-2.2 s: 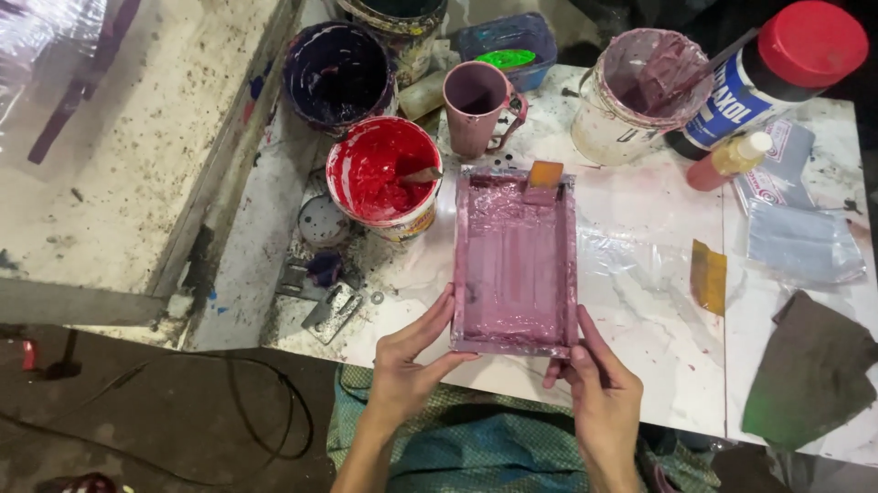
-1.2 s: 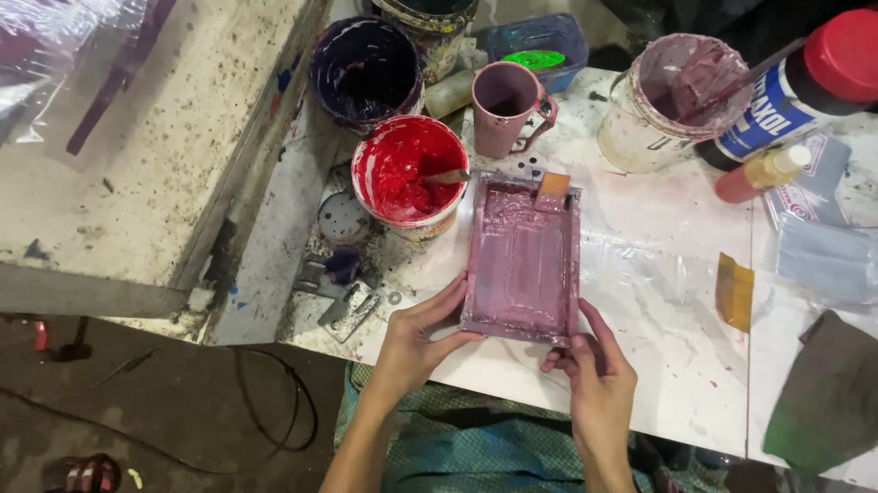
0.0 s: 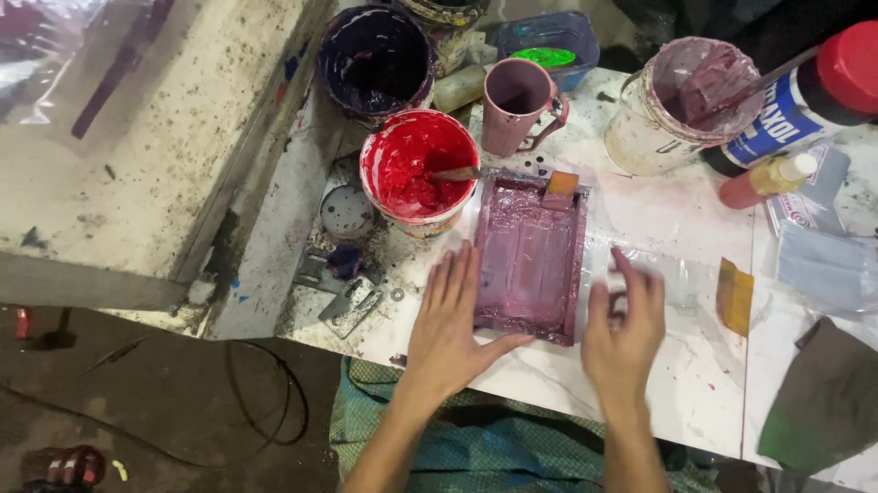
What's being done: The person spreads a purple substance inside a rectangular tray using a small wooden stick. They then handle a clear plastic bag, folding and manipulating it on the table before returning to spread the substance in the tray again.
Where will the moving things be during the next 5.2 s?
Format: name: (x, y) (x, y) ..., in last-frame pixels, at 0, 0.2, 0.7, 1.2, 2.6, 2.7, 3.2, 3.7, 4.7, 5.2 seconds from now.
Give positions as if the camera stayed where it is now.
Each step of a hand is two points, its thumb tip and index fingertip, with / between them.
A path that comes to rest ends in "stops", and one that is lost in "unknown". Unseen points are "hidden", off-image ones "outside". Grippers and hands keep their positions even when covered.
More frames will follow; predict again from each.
small orange squeegee: (560, 189) (561, 184) (530, 212) (524, 221) (521, 291) (526, 294) (528, 300) (503, 288) (553, 215) (551, 198)
right hand: (597, 282)/(610, 246) (572, 197)/(574, 165) (531, 215)/(527, 209) (526, 229)/(521, 222) (522, 287)/(513, 280) (529, 293)/(522, 286) (532, 305)/(525, 298) (507, 290)/(499, 286) (551, 218)/(551, 209) (559, 196)/(559, 188)

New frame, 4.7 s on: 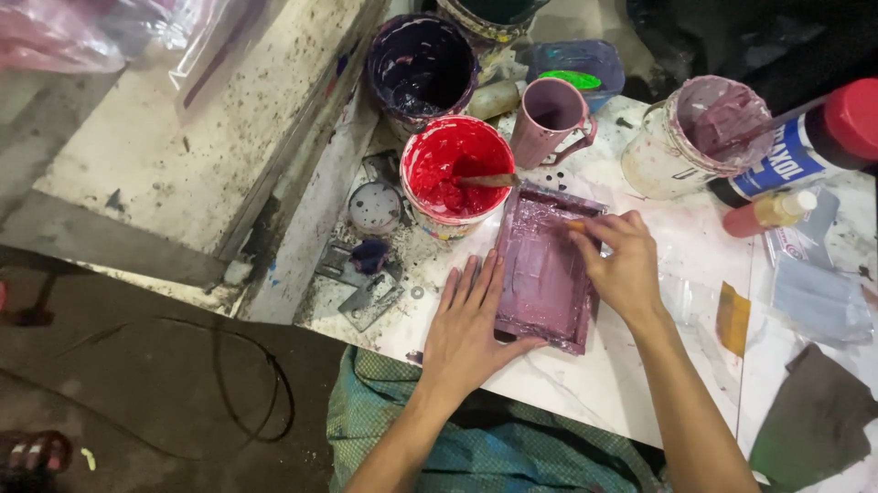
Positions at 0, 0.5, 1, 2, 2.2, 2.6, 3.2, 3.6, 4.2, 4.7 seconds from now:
rectangular purple-inked screen frame (tray): (547, 268) (548, 271) (547, 268) (553, 259) (593, 277) (597, 282) (592, 284) (590, 283) (582, 278) (583, 276)
small orange squeegee: (573, 229) (570, 213) (609, 207) (609, 207) (609, 207) (609, 207) (609, 207) (614, 214) (580, 241) (592, 246)
left hand: (547, 351)/(501, 262) (549, 351)/(503, 261) (506, 298)/(486, 273) (506, 287)/(495, 277) (530, 301)/(518, 287) (543, 308)/(532, 289) (570, 329)/(525, 278) (599, 359)/(537, 266) (592, 356)/(535, 268) (592, 364)/(535, 272)
right hand: (570, 232)/(571, 223) (578, 211)/(577, 205) (651, 238)/(651, 204) (688, 282)/(675, 253) (646, 320)/(651, 293) (641, 326)/(646, 302) (634, 323)/(651, 297) (622, 226)/(628, 193) (587, 257)/(578, 237) (592, 255)/(587, 247)

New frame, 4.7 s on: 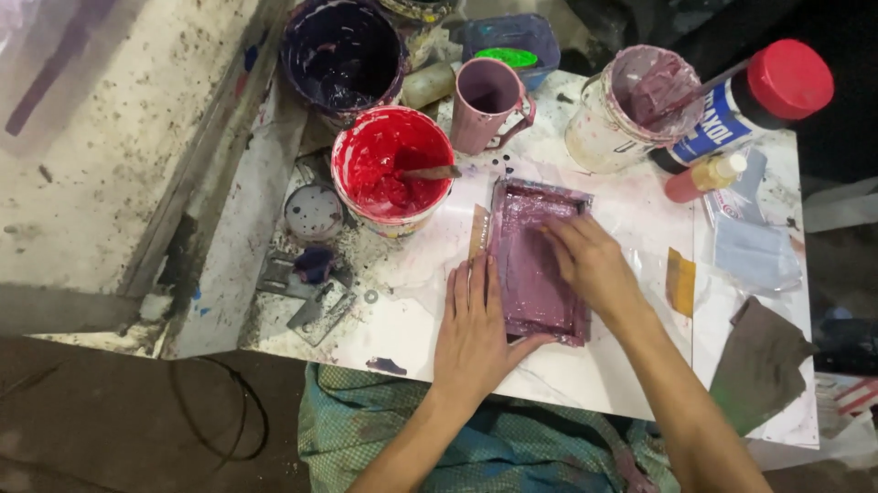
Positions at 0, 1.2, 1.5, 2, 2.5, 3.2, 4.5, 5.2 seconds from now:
small orange squeegee: (546, 230) (550, 265) (554, 273) (549, 298) (551, 227) (570, 222) (563, 195) (629, 208)
left hand: (557, 348)/(493, 262) (556, 350)/(491, 261) (556, 351)/(493, 262) (554, 351)/(492, 263) (556, 351)/(492, 264) (557, 351)/(492, 263) (556, 351)/(493, 263) (501, 303)/(485, 299)
right hand: (548, 239)/(542, 231) (553, 273)/(546, 264) (557, 277)/(554, 266) (547, 301)/(542, 290) (560, 233)/(553, 218) (570, 228)/(562, 216) (565, 201)/(558, 186) (633, 226)/(631, 192)

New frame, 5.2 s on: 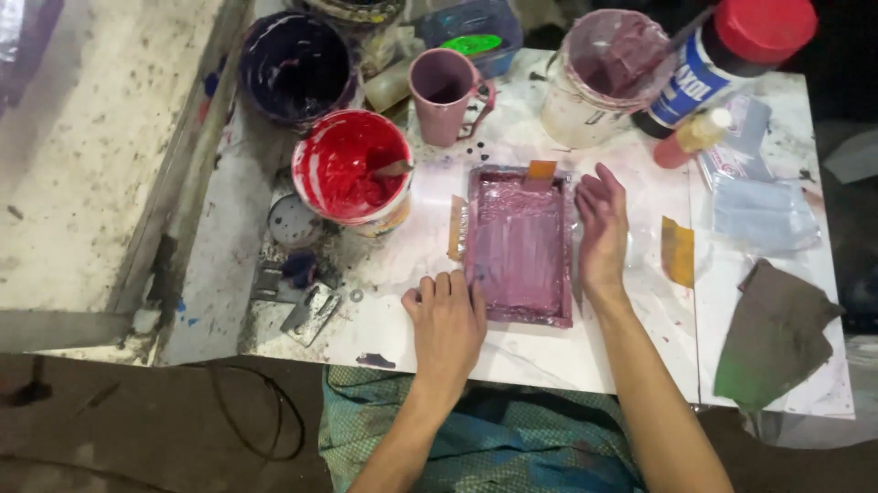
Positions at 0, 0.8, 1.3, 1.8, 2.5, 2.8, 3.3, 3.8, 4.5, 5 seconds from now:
rectangular purple-inked screen frame (tray): (520, 246) (509, 225) (595, 253) (585, 249) (592, 250) (584, 248) (571, 245) stops
small orange squeegee: (539, 175) (539, 175) (539, 175) (539, 175) (539, 175) (599, 192) (564, 240) (569, 232) (562, 287) (550, 281)
left hand: (480, 287)/(464, 285) (459, 268)/(441, 287) (543, 292)/(530, 294) (538, 291)/(523, 294) (606, 334)/(544, 253) (602, 333)/(541, 252) (594, 332)/(536, 250) stops
right hand: (604, 196)/(605, 162) (654, 217)/(637, 185) (646, 298)/(648, 272) (633, 296)/(640, 269) (619, 194)/(636, 166) (601, 200)/(606, 189) (597, 253)/(578, 242) (589, 239)/(577, 235) (587, 295)/(570, 284) (573, 289)/(558, 283)

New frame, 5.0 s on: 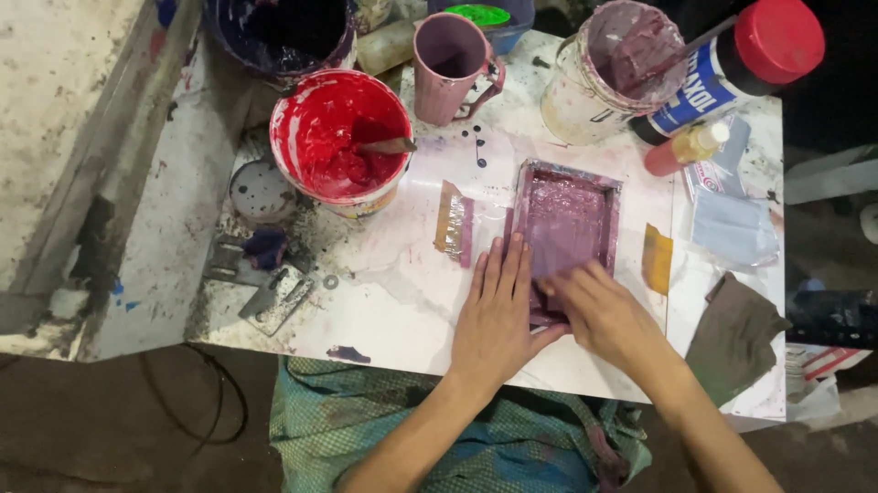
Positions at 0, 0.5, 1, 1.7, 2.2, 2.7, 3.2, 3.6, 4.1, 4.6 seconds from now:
rectangular purple-inked screen frame (tray): (567, 245) (564, 246) (567, 249) (568, 252) (569, 251) (571, 252) (571, 253) (574, 252) (538, 244) (647, 278)
small orange squeegee: (546, 286) (576, 259) (575, 237) (590, 211) (602, 211) (594, 188) (632, 184) stops
left hand: (575, 340)/(529, 250) (581, 338)/(528, 251) (582, 337)/(530, 251) (582, 338)/(530, 252) (582, 338)/(530, 253) (583, 340)/(531, 253) (545, 294)/(508, 266) (520, 297)/(507, 299) (484, 295)/(471, 308) (603, 325)/(591, 312)
right hand: (561, 293)/(548, 286) (585, 267)/(577, 263) (577, 239)/(569, 236) (588, 213)/(590, 205) (598, 216)/(599, 208) (600, 194)/(599, 188) (684, 197)/(670, 165) (672, 200)/(657, 172) (744, 223)/(718, 189) (686, 335)/(689, 314)

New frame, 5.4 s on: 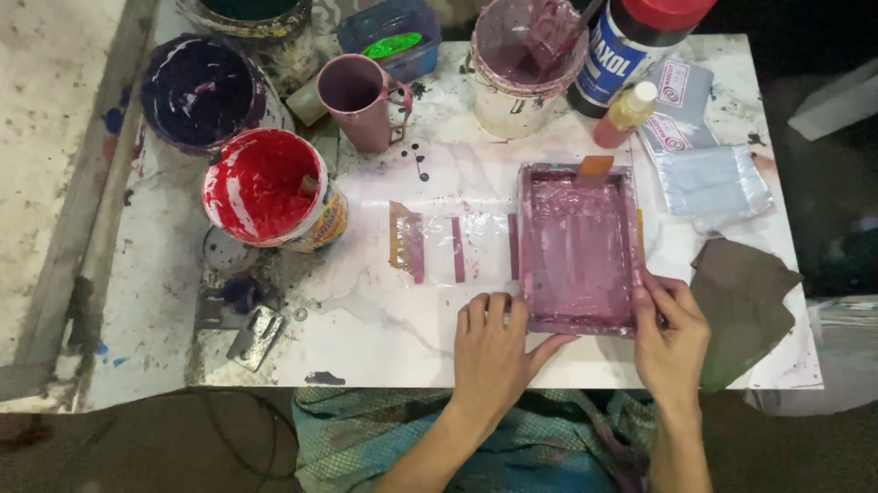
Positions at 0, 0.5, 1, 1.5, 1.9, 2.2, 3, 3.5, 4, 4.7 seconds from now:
rectangular purple-inked screen frame (tray): (580, 249) (675, 290) (632, 263) (687, 271) (618, 250) (724, 278) (577, 250) (570, 250) (568, 249) (559, 244)
small orange squeegee: (593, 171) (593, 171) (593, 171) (593, 171) (593, 171) (593, 171) (593, 171) (593, 171) (593, 171) (575, 232)
left hand: (575, 339)/(519, 309) (645, 384)/(609, 310) (618, 359)/(574, 306) (661, 366)/(611, 332) (605, 344)/(553, 315) (695, 376)/(642, 336) (566, 330)/(520, 304) (561, 333)/(518, 285) (603, 332)/(537, 256) (595, 329)/(533, 258)
right hand: (642, 291)/(644, 267) (745, 348)/(753, 323) (700, 313)/(706, 291) (759, 330)/(763, 306) (687, 293)/(695, 272) (798, 344)/(804, 319) (637, 289)/(638, 266) (629, 289)/(632, 262) (607, 204)/(608, 158) (579, 245)/(557, 225)

